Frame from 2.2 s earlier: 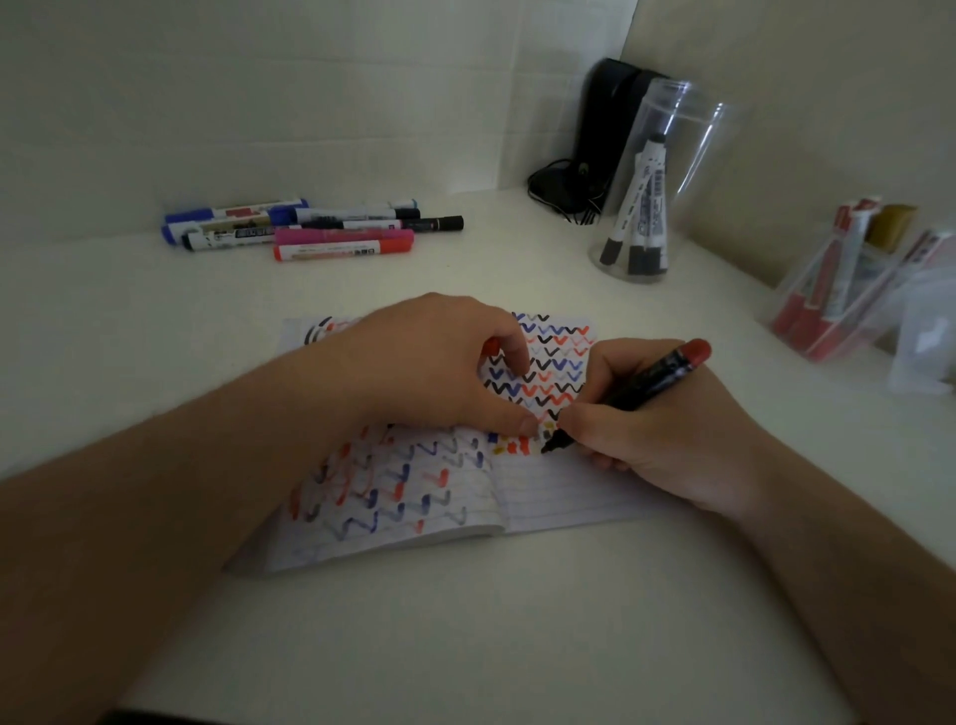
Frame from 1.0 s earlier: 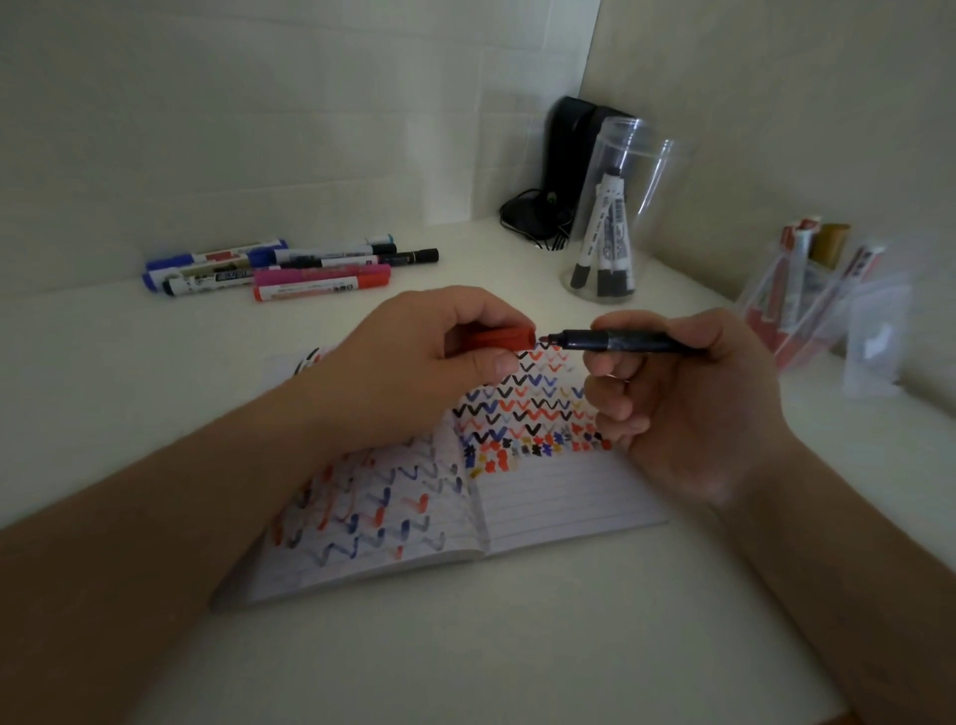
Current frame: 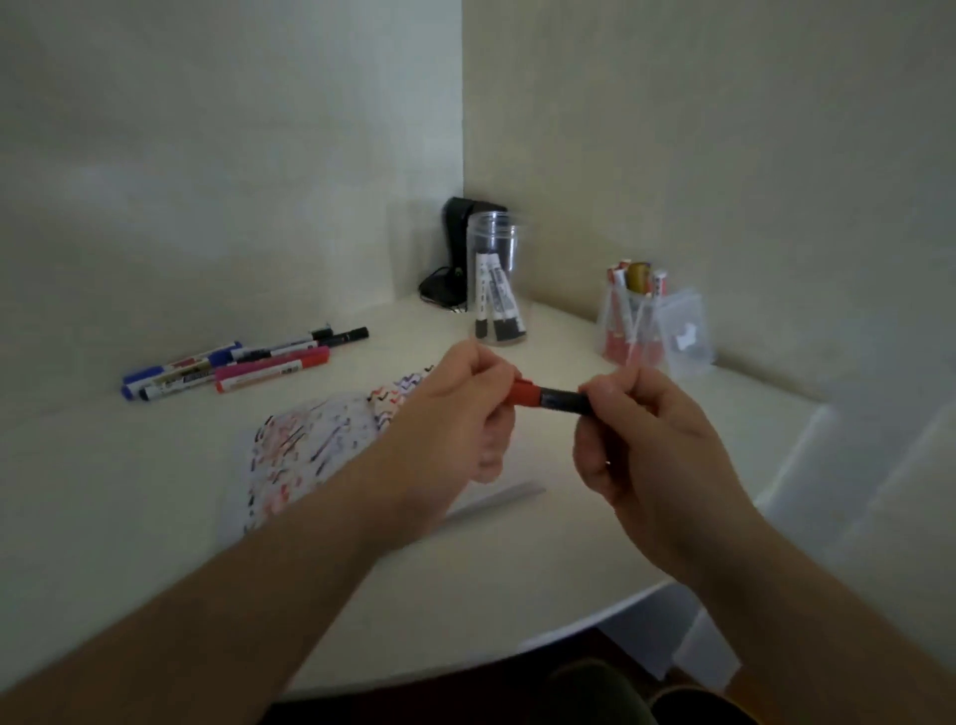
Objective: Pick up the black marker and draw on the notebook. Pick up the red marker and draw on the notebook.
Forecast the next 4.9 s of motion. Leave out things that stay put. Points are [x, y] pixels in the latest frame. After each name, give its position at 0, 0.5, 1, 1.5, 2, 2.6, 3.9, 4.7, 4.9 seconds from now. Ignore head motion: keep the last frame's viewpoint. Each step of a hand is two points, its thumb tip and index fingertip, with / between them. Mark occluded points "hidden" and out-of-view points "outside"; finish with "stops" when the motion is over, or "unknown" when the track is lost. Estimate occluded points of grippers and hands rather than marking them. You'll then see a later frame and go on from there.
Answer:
black marker with red cap: [550, 398] outside hidden hidden hidden hidden hidden hidden hidden
white marker with red cap: [273, 371] [273, 371] [273, 371] [273, 371] [273, 371] [287, 359] [394, 345] [392, 352] [393, 355]
left hand: [506, 369]/[510, 390] outside outside [790, 482]/[796, 433] [269, 380]/[276, 366] [292, 359]/[285, 364] [396, 360]/[388, 374] [401, 369]/[396, 381] [406, 379]/[398, 377]
right hand: [592, 384]/[596, 408] outside outside [774, 491]/[755, 485] [378, 369]/[366, 358] [387, 370]/[373, 361] [400, 355]/[424, 350] [387, 355]/[418, 358] [387, 353]/[417, 359]

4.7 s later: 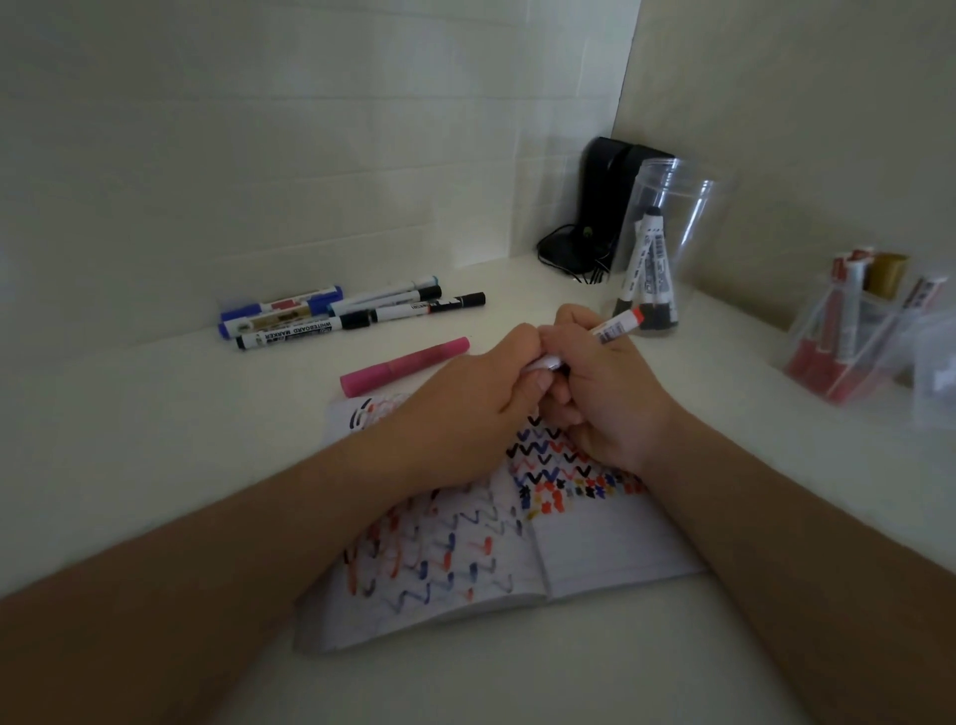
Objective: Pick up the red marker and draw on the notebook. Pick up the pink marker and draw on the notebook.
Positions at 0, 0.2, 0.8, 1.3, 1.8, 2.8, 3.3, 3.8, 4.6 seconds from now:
white marker with red cap: [568, 351] [568, 355] [672, 413] [657, 435] [660, 438] [688, 378] [655, 382] [621, 375] outside
left hand: [554, 366]/[546, 381] [558, 380]/[548, 376] [571, 475]/[559, 452] [583, 476]/[557, 450] [591, 480]/[555, 448] [554, 394]/[562, 383] [552, 394]/[565, 388] [547, 368]/[562, 388] [898, 317]/[936, 303]
right hand: [530, 340]/[576, 353] [531, 337]/[576, 355] [596, 448]/[627, 439] [594, 465]/[633, 468] [593, 472]/[633, 472] [641, 380]/[657, 374] [670, 383]/[638, 375] [635, 361]/[633, 379] outside

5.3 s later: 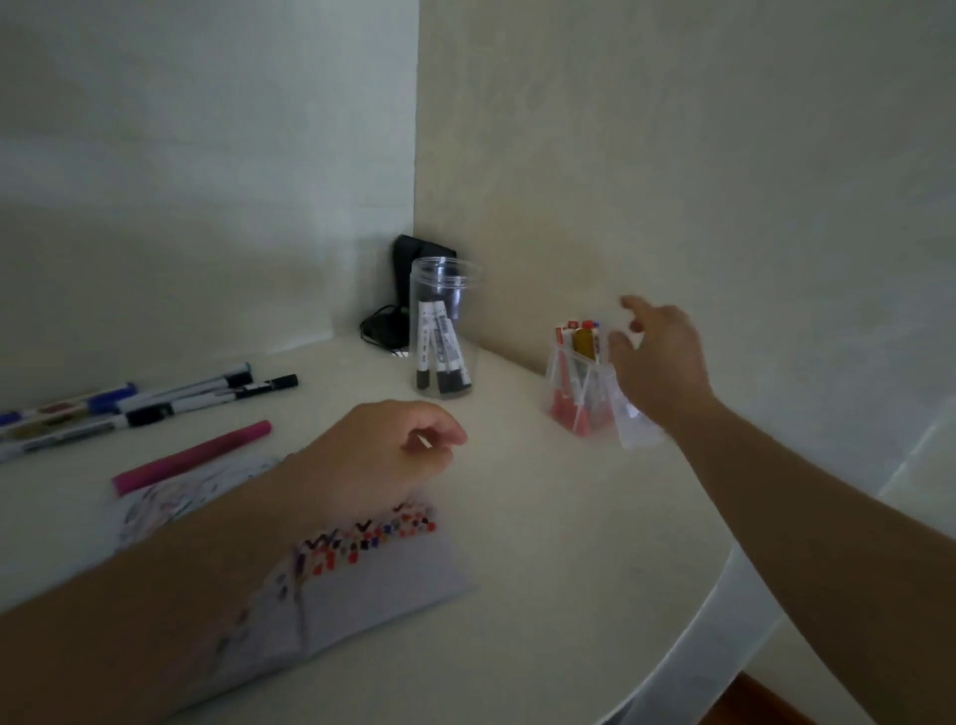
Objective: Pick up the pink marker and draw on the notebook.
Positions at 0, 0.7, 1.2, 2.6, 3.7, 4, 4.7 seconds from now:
white marker with red cap: [615, 351] [612, 376] stops
pink marker: [194, 457] [257, 395] [349, 424] [389, 445] [417, 488] [420, 491] [414, 496]
left hand: [451, 447]/[468, 441] [262, 403]/[275, 371] [327, 440]/[348, 422] [344, 530]/[341, 514] [350, 536]/[349, 498] stops
right hand: [621, 333]/[620, 303] [302, 430]/[311, 389] [320, 406]/[334, 419] [364, 461]/[392, 456] [383, 510]/[399, 517] [377, 530]/[400, 518] [377, 546]/[390, 530]

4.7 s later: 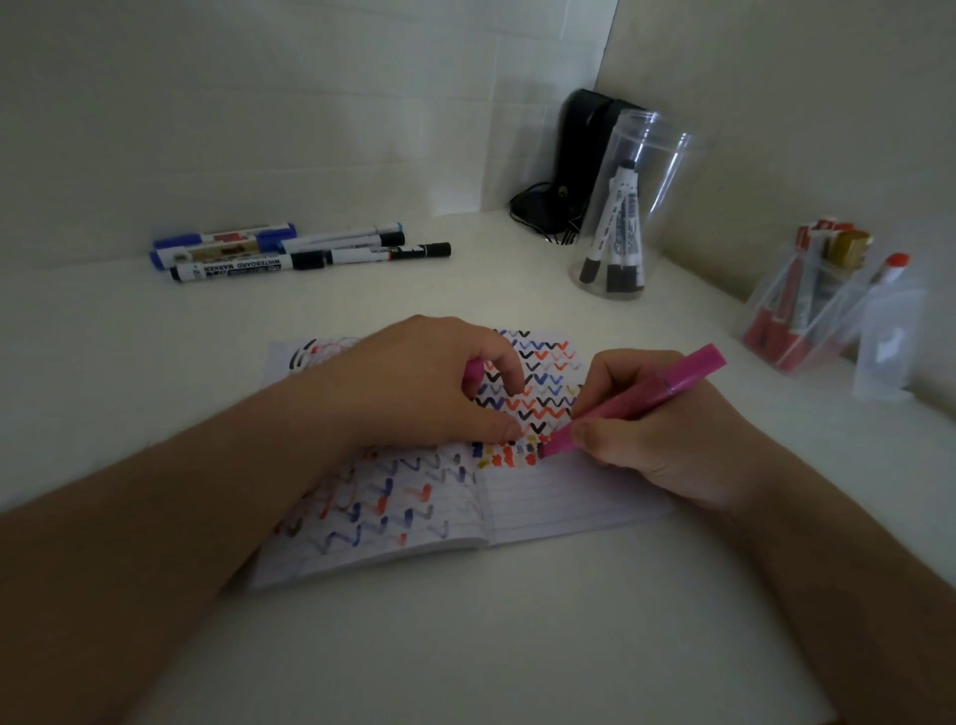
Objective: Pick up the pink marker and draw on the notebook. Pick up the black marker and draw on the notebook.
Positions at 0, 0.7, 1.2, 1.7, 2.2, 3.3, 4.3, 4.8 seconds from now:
pink marker: [635, 399] [672, 354] [636, 344] [590, 340] [577, 326] outside outside hidden
left hand: [532, 426]/[527, 386] [504, 352]/[512, 335] [516, 369]/[537, 343] [531, 353]/[558, 325] [525, 328]/[525, 320] outside outside outside
right hand: [567, 446]/[582, 432] [588, 379]/[614, 351] [634, 340]/[599, 336] [615, 325]/[593, 335] [632, 308]/[594, 327] outside outside outside

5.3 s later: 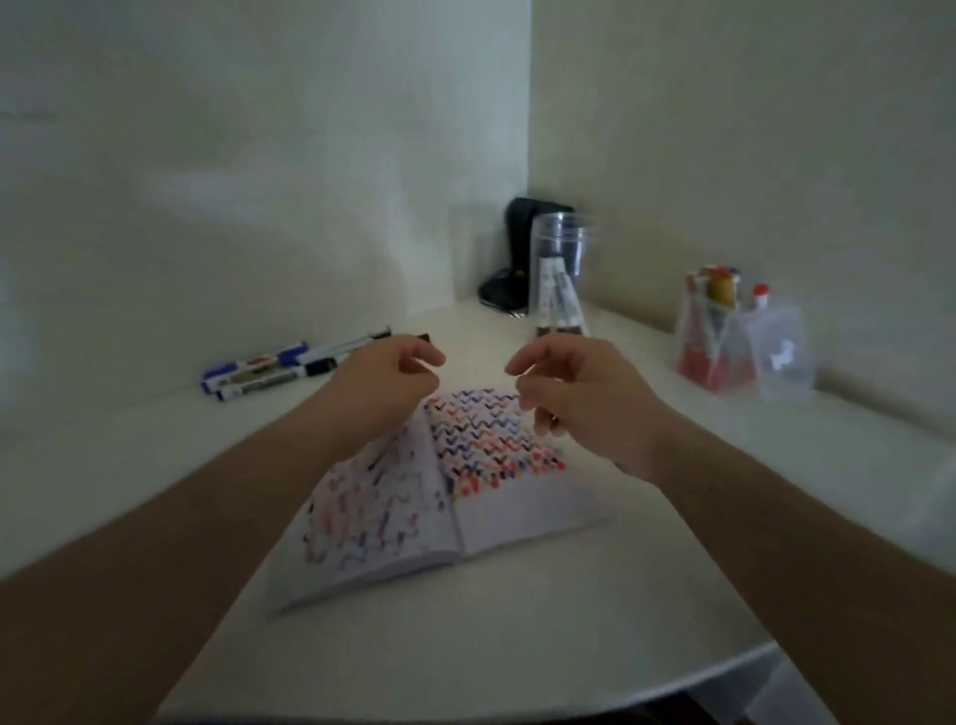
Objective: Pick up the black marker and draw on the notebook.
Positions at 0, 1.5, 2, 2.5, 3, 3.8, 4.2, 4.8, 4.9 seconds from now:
slim black and white marker: hidden [516, 353] [512, 354] [551, 329] [532, 378] [529, 397] stops
open notebook with colorful scribbles: [435, 471] [435, 471] [435, 471] [439, 476] [418, 446] stops
left hand: [437, 378]/[448, 365] [488, 368]/[485, 366] [497, 395]/[487, 341] [501, 570]/[481, 480] [455, 463]/[450, 427] [471, 476]/[470, 428] stops
right hand: [524, 391]/[513, 381] [498, 344]/[502, 348] [493, 343]/[488, 347] [502, 336]/[513, 334] [489, 414]/[496, 405] [483, 422]/[507, 422] [482, 425]/[505, 424] [486, 423]/[513, 420] [487, 425]/[515, 422]

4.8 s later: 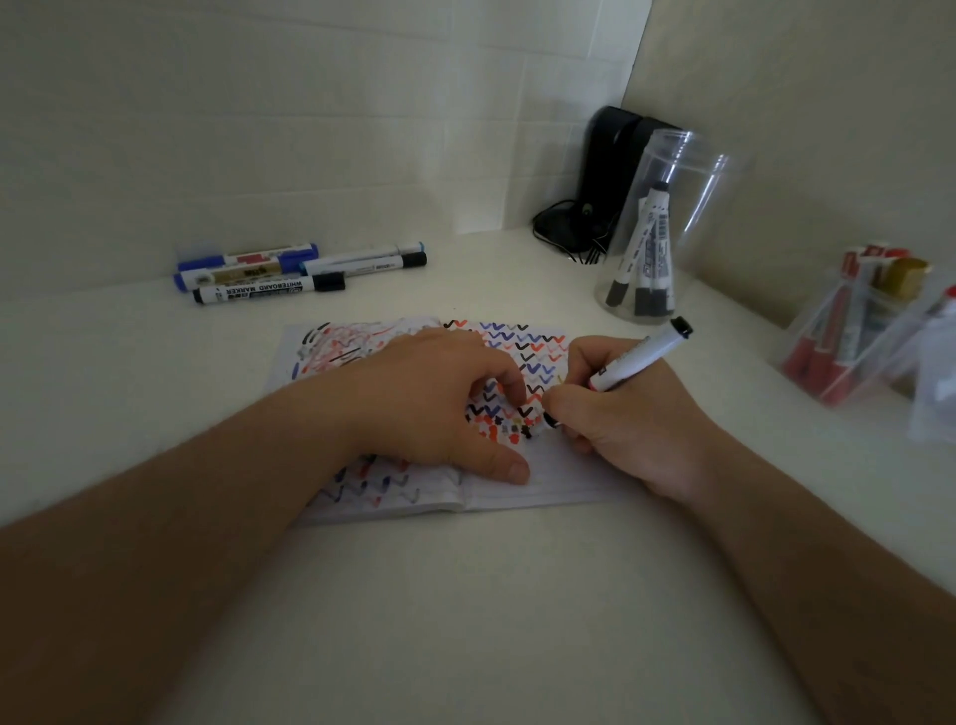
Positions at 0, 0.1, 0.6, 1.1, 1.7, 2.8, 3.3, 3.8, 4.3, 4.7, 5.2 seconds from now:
slim black and white marker: [609, 377] [612, 375] [648, 344] [641, 334] [594, 350] [581, 334] [583, 329] outside outside hidden hidden
left hand: [532, 475]/[527, 402] [531, 474]/[528, 402] [487, 395]/[511, 355] [506, 371]/[523, 328] [524, 377]/[509, 310] [498, 321]/[515, 332] [487, 323]/[506, 332] outside outside outside outside
right hand: [550, 401]/[588, 404] [551, 403]/[590, 406] [569, 351]/[613, 363] [644, 329]/[598, 330] [579, 349]/[588, 355] [630, 316]/[615, 334] [651, 308]/[646, 325] outside outside outside outside

